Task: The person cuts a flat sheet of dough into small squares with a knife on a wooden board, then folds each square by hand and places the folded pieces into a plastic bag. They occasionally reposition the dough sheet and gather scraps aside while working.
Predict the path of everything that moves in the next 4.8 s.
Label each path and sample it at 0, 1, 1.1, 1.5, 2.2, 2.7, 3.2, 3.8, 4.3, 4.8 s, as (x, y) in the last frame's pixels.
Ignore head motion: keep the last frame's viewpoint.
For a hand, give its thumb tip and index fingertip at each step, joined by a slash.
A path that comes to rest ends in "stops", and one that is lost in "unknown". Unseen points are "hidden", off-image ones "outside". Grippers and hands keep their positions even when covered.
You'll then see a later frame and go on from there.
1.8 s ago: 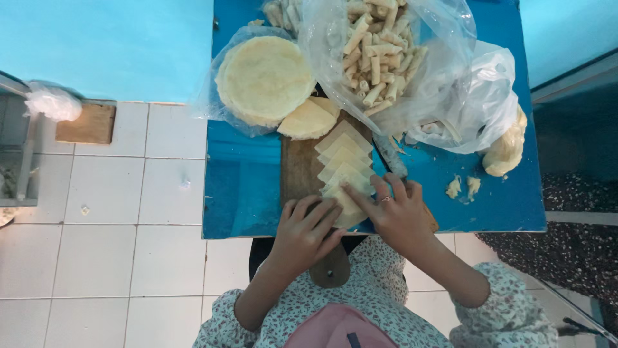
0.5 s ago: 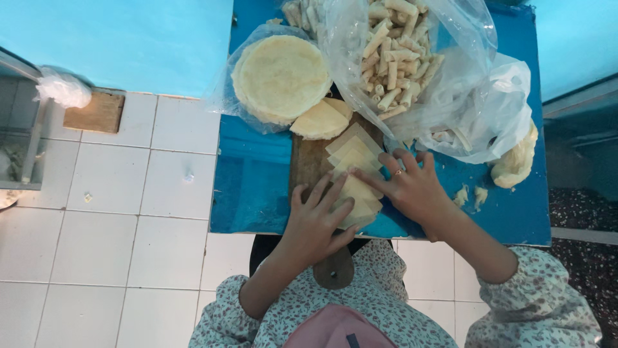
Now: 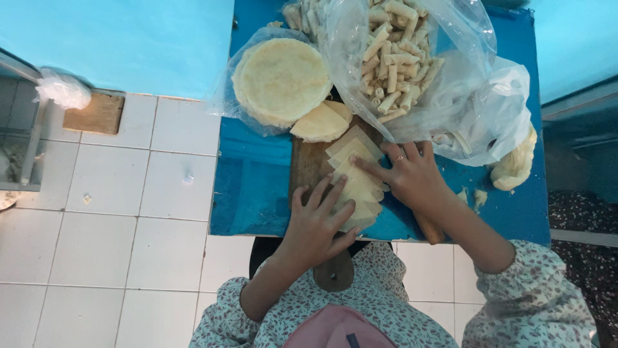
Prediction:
right hand: (391, 172)/(353, 160) (391, 157)/(354, 130) (383, 153)/(355, 126) (391, 153)/(375, 120) (487, 220)/(467, 190) (411, 186)/(382, 160) (383, 151)/(359, 124) (384, 144)/(364, 116) (382, 196)/(349, 178) (382, 145)/(364, 116)

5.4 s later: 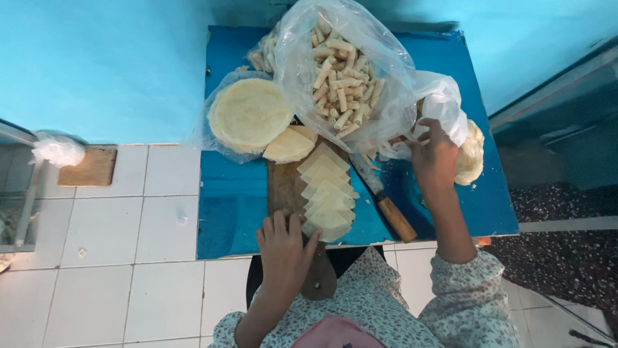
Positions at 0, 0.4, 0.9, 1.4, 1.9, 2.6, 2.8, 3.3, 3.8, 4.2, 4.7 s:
white plastic spoon: (408, 138) (414, 137) (423, 136) (420, 171) (344, 226) (363, 210) (440, 157) (426, 139) stops
left hand: (318, 231)/(299, 219) (318, 230)/(310, 229) (312, 227)/(305, 217) (312, 227)/(303, 210) (310, 227)/(302, 210) (306, 224)/(306, 210) (313, 229)/(310, 218) (320, 233)/(319, 212) (321, 234)/(321, 214) (321, 233)/(321, 212) (321, 237)/(323, 222)
right hand: (412, 141)/(424, 122) (420, 137)/(420, 112) (438, 138)/(450, 116) (442, 175)/(457, 151) (367, 237)/(376, 223) (391, 226)/(407, 218) (458, 163)/(488, 151) (351, 237)/(364, 221) (339, 238)/(362, 224) (332, 240)/(346, 232) (331, 244)/(340, 231)

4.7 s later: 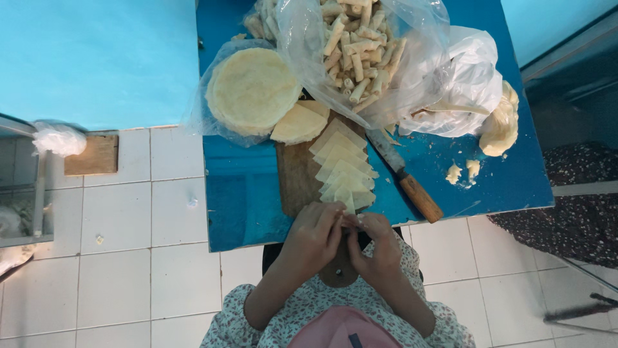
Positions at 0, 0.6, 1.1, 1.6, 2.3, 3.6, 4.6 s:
thin wedge-shaped dough wrapper: (348, 211) (346, 211) (346, 204) (344, 205) (343, 200) (343, 201) (340, 195)
left hand: (339, 223)/(341, 207) (341, 231)/(344, 211) (339, 211)/(345, 195) (340, 217)/(339, 209) (340, 204)/(338, 199) (337, 203)/(337, 198) (335, 200)/(334, 164)
right hand: (350, 228)/(360, 216) (356, 222)/(361, 209) (354, 216)/(361, 193) (354, 214)/(353, 187) (353, 208)/(353, 180) (352, 205)/(353, 186) (348, 195)/(349, 181)

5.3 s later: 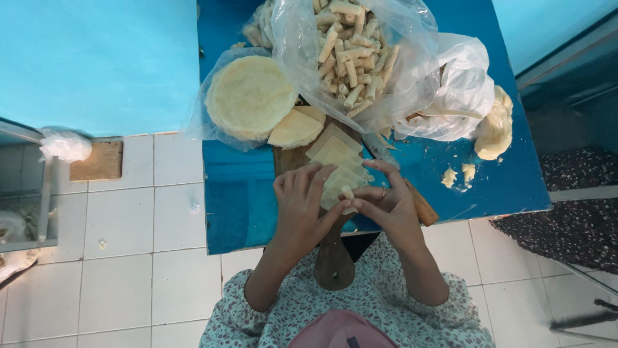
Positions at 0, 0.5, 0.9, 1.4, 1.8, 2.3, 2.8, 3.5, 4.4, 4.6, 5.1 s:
white plastic spoon: (450, 112) (450, 112) (446, 113) (445, 99) (442, 111) (451, 123) (363, 196) (362, 199) (461, 116) (448, 117) (448, 117)
thin wedge-shaped dough wrapper: (341, 195) (341, 195) (341, 195) (341, 195) (341, 195) (341, 195) (341, 195) (341, 195) (352, 201) (353, 199) (346, 200)
left hand: (349, 203)/(333, 166) (338, 206)/(319, 172) (324, 204)/(312, 185) (325, 207)/(319, 197) (328, 203)/(318, 194) (332, 201)/(325, 190) (330, 201)/(324, 188) (331, 202)/(326, 184) (339, 204)/(339, 192) (340, 205)/(342, 188) (341, 208)/(344, 189)
right hand: (357, 201)/(369, 164) (429, 122)/(469, 86) (455, 113)/(479, 91) (452, 111)/(452, 93) (454, 109)/(469, 91) (472, 124)/(495, 114) (394, 198)/(408, 184) (392, 209)/(403, 206) (453, 137)/(499, 118) (395, 186)/(415, 171) (355, 206)/(369, 194)

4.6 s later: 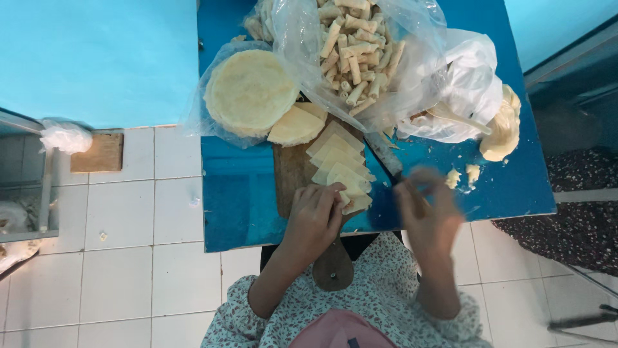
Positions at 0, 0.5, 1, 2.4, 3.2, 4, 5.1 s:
thin wedge-shaped dough wrapper: (353, 200) (346, 200) (344, 201) (343, 195) (343, 192) (343, 187) (341, 185)
left hand: (340, 205)/(342, 188) (341, 208)/(344, 189) (337, 211)/(338, 193) (337, 206)/(339, 198) (336, 201)/(334, 196) (338, 195)/(337, 185) (325, 193)/(326, 181)
right hand: (397, 186)/(418, 172) (355, 206)/(370, 195) (352, 218)/(367, 197) (353, 203)/(357, 187) (351, 204)/(357, 186) (352, 192)/(353, 182) (354, 198)/(351, 177)

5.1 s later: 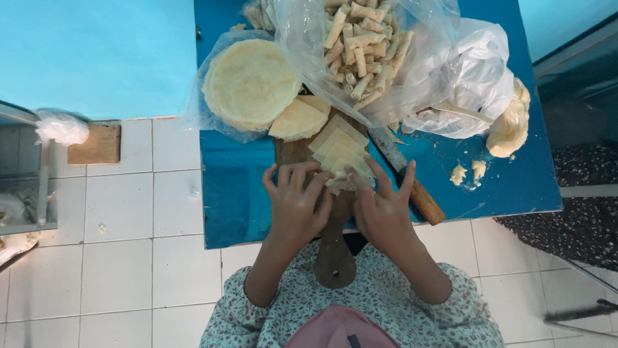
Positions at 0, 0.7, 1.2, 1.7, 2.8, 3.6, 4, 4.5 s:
white plastic spoon: (460, 111) (460, 111) (460, 111) (460, 111) (460, 111) (462, 100) (455, 91) (476, 102)
thin wedge-shaped dough wrapper: (346, 179) (347, 183) (351, 191) (344, 202) stops
left hand: (327, 189)/(329, 177) (338, 189)/(332, 171) (345, 190)/(332, 184) (341, 210)/(336, 210) (330, 205)/(321, 181) (328, 209)/(323, 188) (323, 209)/(320, 187) (325, 206)/(317, 187)
right hand: (357, 194)/(354, 173) (355, 177)/(379, 150) (362, 183)/(385, 148) (416, 128)/(447, 110) (356, 207)/(361, 180) (463, 105)/(479, 87) (452, 92)/(463, 71) (492, 105)/(517, 84)

